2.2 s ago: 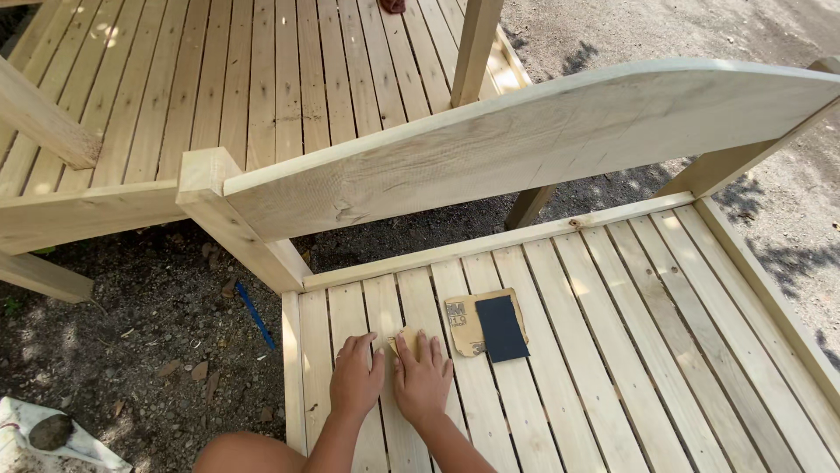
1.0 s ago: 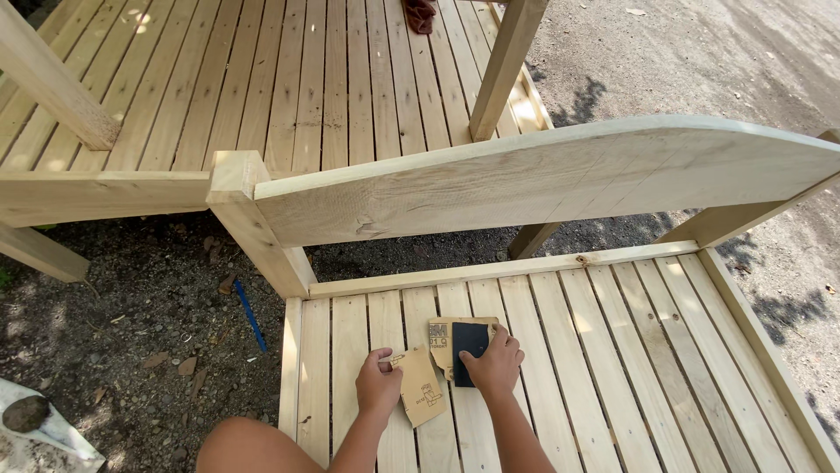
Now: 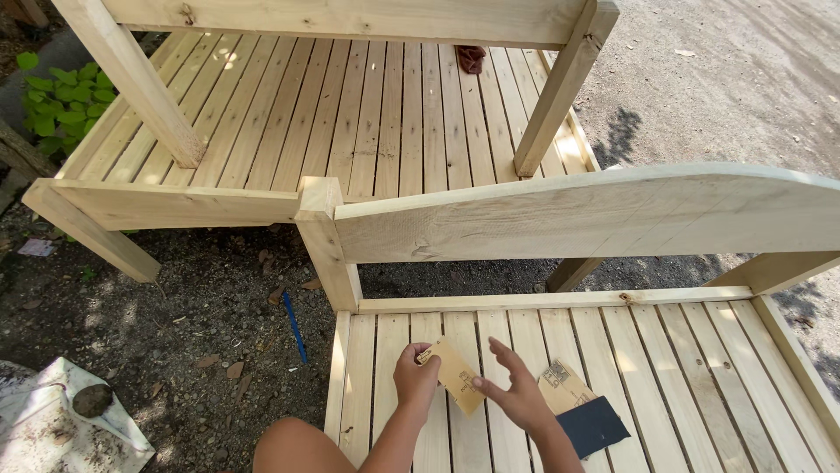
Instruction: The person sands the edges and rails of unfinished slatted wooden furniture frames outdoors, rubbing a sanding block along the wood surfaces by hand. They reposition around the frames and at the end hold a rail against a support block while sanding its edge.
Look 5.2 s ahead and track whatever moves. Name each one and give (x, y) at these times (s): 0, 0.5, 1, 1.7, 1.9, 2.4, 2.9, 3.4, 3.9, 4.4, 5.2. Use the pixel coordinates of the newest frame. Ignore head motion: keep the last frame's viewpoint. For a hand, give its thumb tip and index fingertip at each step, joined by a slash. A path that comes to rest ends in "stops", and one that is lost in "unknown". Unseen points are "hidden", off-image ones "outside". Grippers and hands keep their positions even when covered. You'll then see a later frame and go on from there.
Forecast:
folded tan-backed sandpaper piece: (454, 374) (393, 307) (351, 299) (346, 313) (373, 317) (356, 311) stops
left hand: (434, 357)/(431, 347) (299, 272)/(294, 267) (317, 262)/(321, 257) (313, 267)/(319, 250) (310, 268)/(317, 252) (312, 266)/(317, 252) (309, 267)/(315, 248) (315, 262)/(322, 266) (314, 264)/(323, 256) stops
right hand: (475, 382)/(494, 341) (395, 315)/(393, 288) (356, 308)/(347, 294) (357, 335)/(344, 320) (378, 327)/(378, 293) (350, 304)/(351, 287) (356, 293)/(348, 291) (356, 287)/(348, 292) (357, 296)/(350, 300) (356, 297)/(346, 302) (352, 318)/(353, 291)

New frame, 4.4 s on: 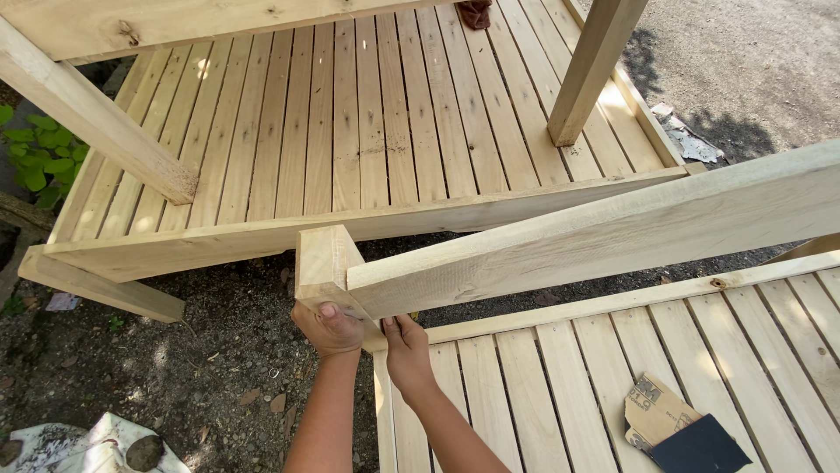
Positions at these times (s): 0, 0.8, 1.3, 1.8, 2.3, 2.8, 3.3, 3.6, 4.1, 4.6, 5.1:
right hand: (387, 319)/(376, 324) (386, 343)/(383, 312) (389, 340)/(383, 312) (393, 346)/(384, 310) (389, 336)/(381, 319) (397, 338)/(390, 305) (379, 319)/(374, 307) (374, 328)/(373, 317) (385, 333)/(381, 315) (387, 336)/(381, 312) (391, 333)/(384, 304)

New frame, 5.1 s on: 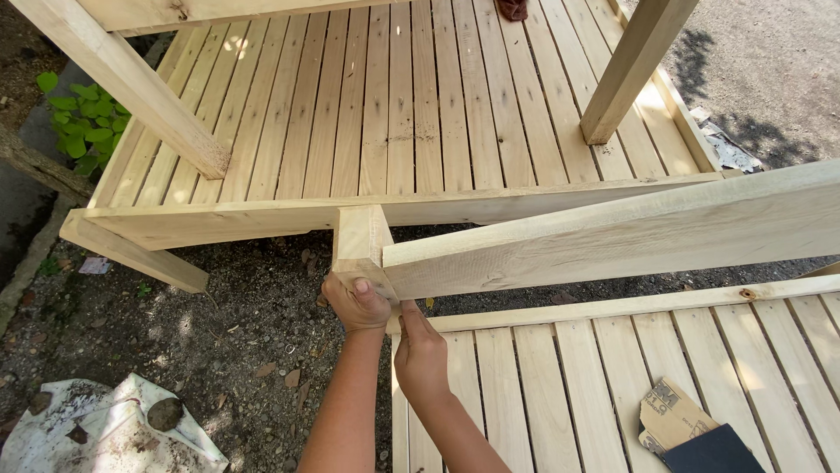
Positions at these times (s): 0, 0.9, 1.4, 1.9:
right hand: (411, 323)/(406, 294) (413, 330)/(408, 300) (414, 322)/(408, 296) (413, 295)/(410, 299)

